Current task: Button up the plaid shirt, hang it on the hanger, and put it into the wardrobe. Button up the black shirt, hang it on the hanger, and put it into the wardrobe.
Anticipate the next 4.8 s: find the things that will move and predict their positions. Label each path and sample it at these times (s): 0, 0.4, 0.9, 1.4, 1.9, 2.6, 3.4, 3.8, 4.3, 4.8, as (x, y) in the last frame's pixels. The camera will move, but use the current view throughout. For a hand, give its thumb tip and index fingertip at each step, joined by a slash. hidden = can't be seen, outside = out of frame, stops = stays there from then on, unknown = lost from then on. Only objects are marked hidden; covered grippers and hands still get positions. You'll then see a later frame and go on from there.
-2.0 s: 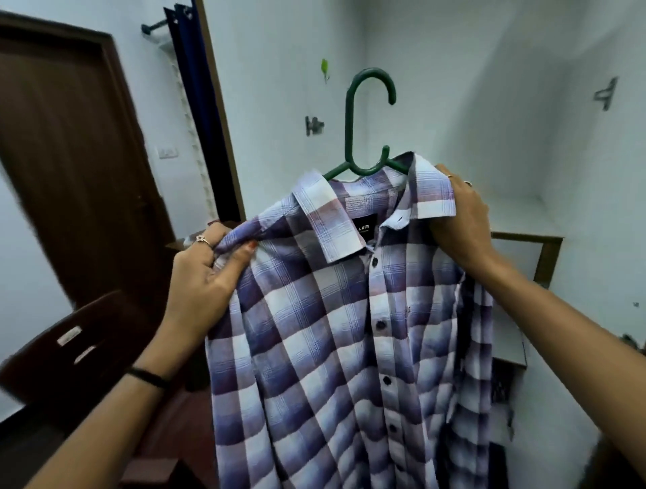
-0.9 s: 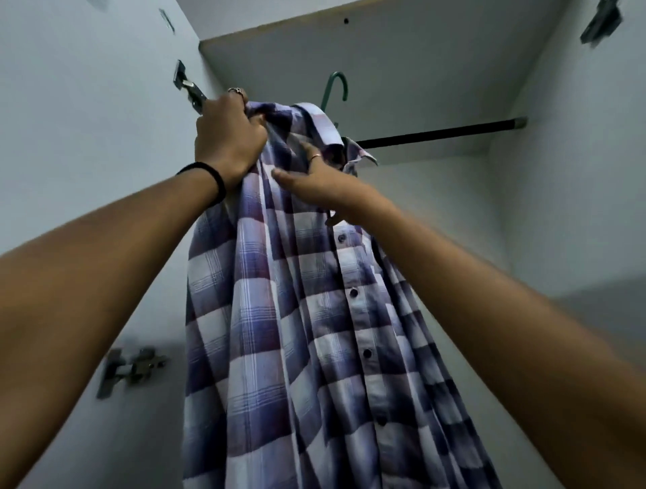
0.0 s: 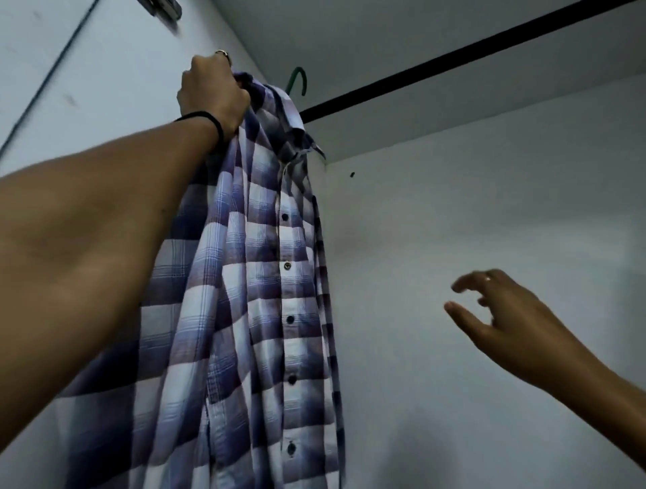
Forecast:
purple plaid shirt: (247, 308) (251, 313) (239, 324) (237, 378) (237, 378) hidden hidden hidden hidden hidden
green plastic hanger: (291, 87) (300, 115) (297, 117) hidden hidden hidden hidden hidden hidden hidden
left hand: (231, 81)/(225, 77) (241, 113)/(235, 115) (242, 117)/(220, 105) (228, 259)/(245, 196) unknown
right hand: (443, 303)/(447, 286) (506, 398)/(529, 369) (463, 394)/(475, 363) (303, 385)/(326, 336) unknown

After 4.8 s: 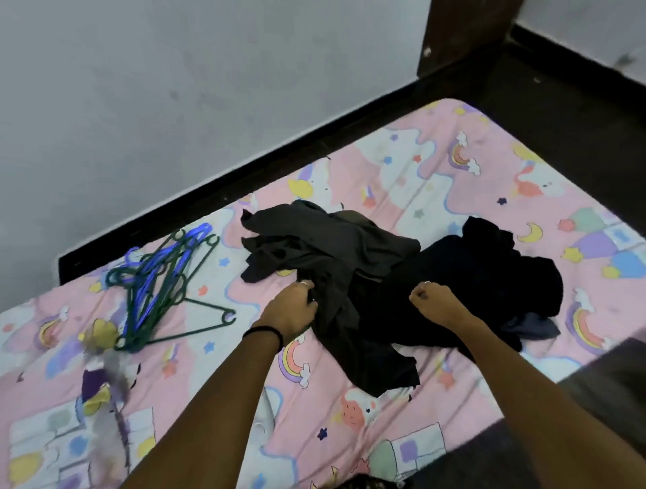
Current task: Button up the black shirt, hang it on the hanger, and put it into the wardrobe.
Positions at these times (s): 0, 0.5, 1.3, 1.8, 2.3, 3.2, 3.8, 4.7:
black button-up shirt: (331, 264) (331, 264) (294, 276) (325, 266) (288, 352) (233, 364) (168, 474) hidden
left hand: (312, 302)/(311, 290) (310, 301)/(301, 302) (289, 307)/(290, 287) (278, 300)/(265, 274) (273, 248)/(277, 224) (265, 300)/(272, 265) (204, 366)/(232, 332) unknown
right hand: (410, 296)/(413, 304) (383, 286)/(389, 280) (319, 225)/(332, 229) unknown

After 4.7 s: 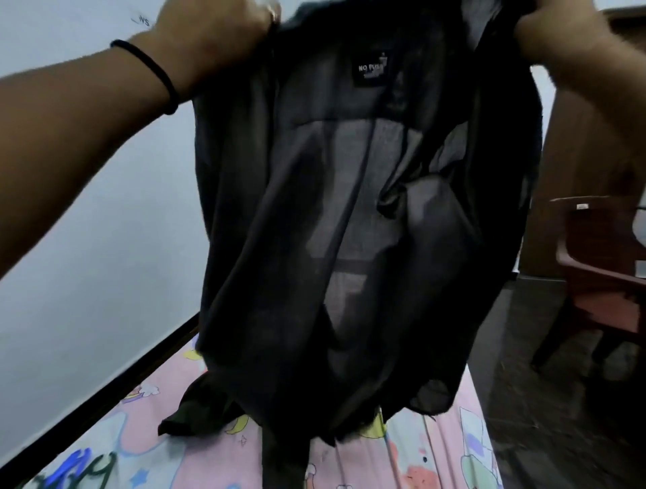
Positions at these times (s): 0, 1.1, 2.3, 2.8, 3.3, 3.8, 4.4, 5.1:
black button-up shirt: hidden hidden (372, 483) (371, 479) (371, 471) (373, 465) (373, 467) (369, 481)

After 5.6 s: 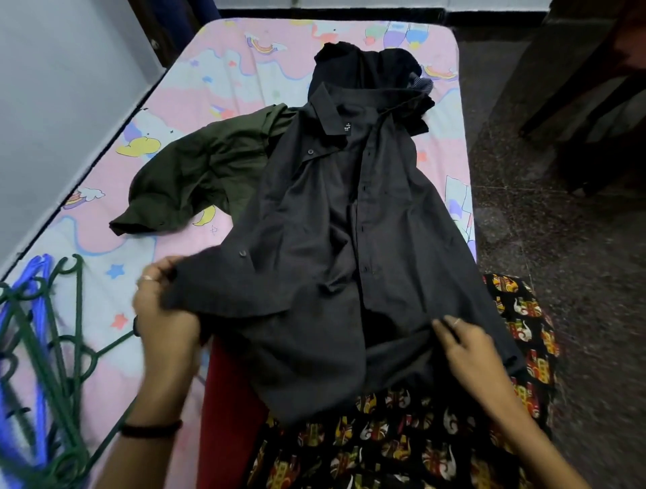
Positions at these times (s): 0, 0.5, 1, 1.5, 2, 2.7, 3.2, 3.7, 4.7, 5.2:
black button-up shirt: (343, 252) (344, 267) (335, 292) (337, 283) (346, 280) stops
left hand: (197, 282)/(191, 262) (218, 404)/(256, 367) (301, 458)/(291, 367) (305, 366)/(309, 340) (353, 341)/(354, 338) (371, 342)/(381, 338) (372, 337)/(382, 339) (387, 332)/(386, 341) (378, 348)/(378, 358) (395, 368)/(397, 349)
right hand: (429, 320)/(428, 313) (465, 346)/(462, 342) (369, 371)/(394, 375) (383, 351)/(395, 331) (385, 374)/(394, 347) (402, 341)/(390, 330) (390, 347)/(381, 334) (399, 340)/(388, 337) (396, 366)/(396, 367) (397, 353)/(388, 364)

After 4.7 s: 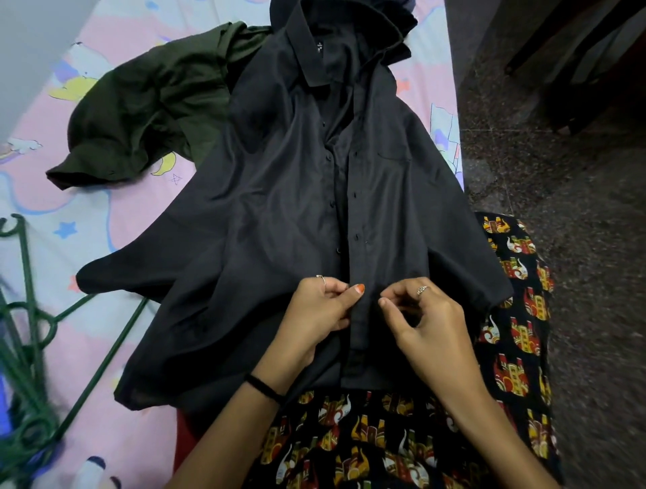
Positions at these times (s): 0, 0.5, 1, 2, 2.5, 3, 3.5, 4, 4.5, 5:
left hand: (361, 284)/(363, 295) (380, 302)/(383, 284) (346, 279)/(345, 273) (343, 287)/(351, 279) (345, 283)/(350, 271) (342, 282)/(349, 273) (346, 279)/(348, 275) (346, 283)/(342, 272) (350, 291)/(347, 278) (339, 251)/(339, 243)
right hand: (381, 299)/(381, 300) (382, 287)/(372, 298) (382, 291)/(379, 298) (349, 283)/(357, 286) (359, 277)/(350, 285) (350, 284)/(351, 289) (353, 284)/(352, 287) (360, 273)/(366, 269) (355, 246)/(361, 236) (360, 248)/(362, 248)

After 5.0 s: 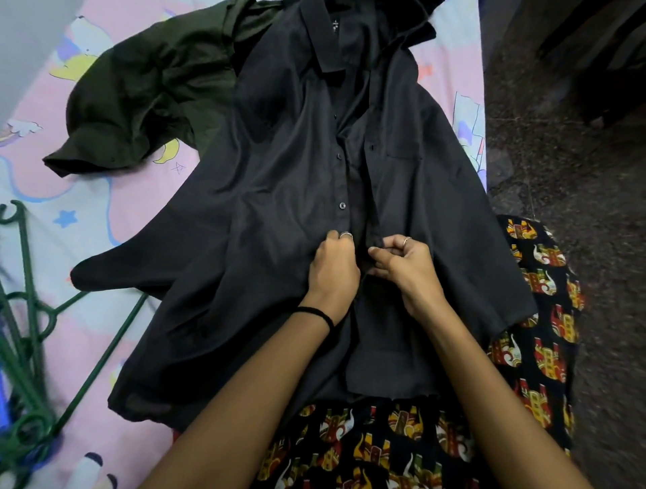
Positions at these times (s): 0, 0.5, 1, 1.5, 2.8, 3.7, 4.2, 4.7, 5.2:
black button-up shirt: (333, 212) (336, 211) (337, 212) (336, 211) (333, 211) (340, 213) (345, 212) stops
left hand: (347, 252)/(348, 243) (342, 253)/(336, 247) (346, 245)/(347, 246) (347, 240)/(351, 240) (345, 230)/(347, 229) (343, 205)/(344, 204) (336, 212)/(340, 207) (331, 211)/(338, 206) (339, 182)/(345, 178)
right hand: (370, 250)/(373, 251) (371, 250)/(382, 253) (358, 244)/(363, 244) (357, 240)/(356, 241) (351, 232)/(357, 235) (365, 189)/(367, 199) (374, 197)/(372, 200) (368, 193)/(372, 197) (353, 180)/(356, 181)

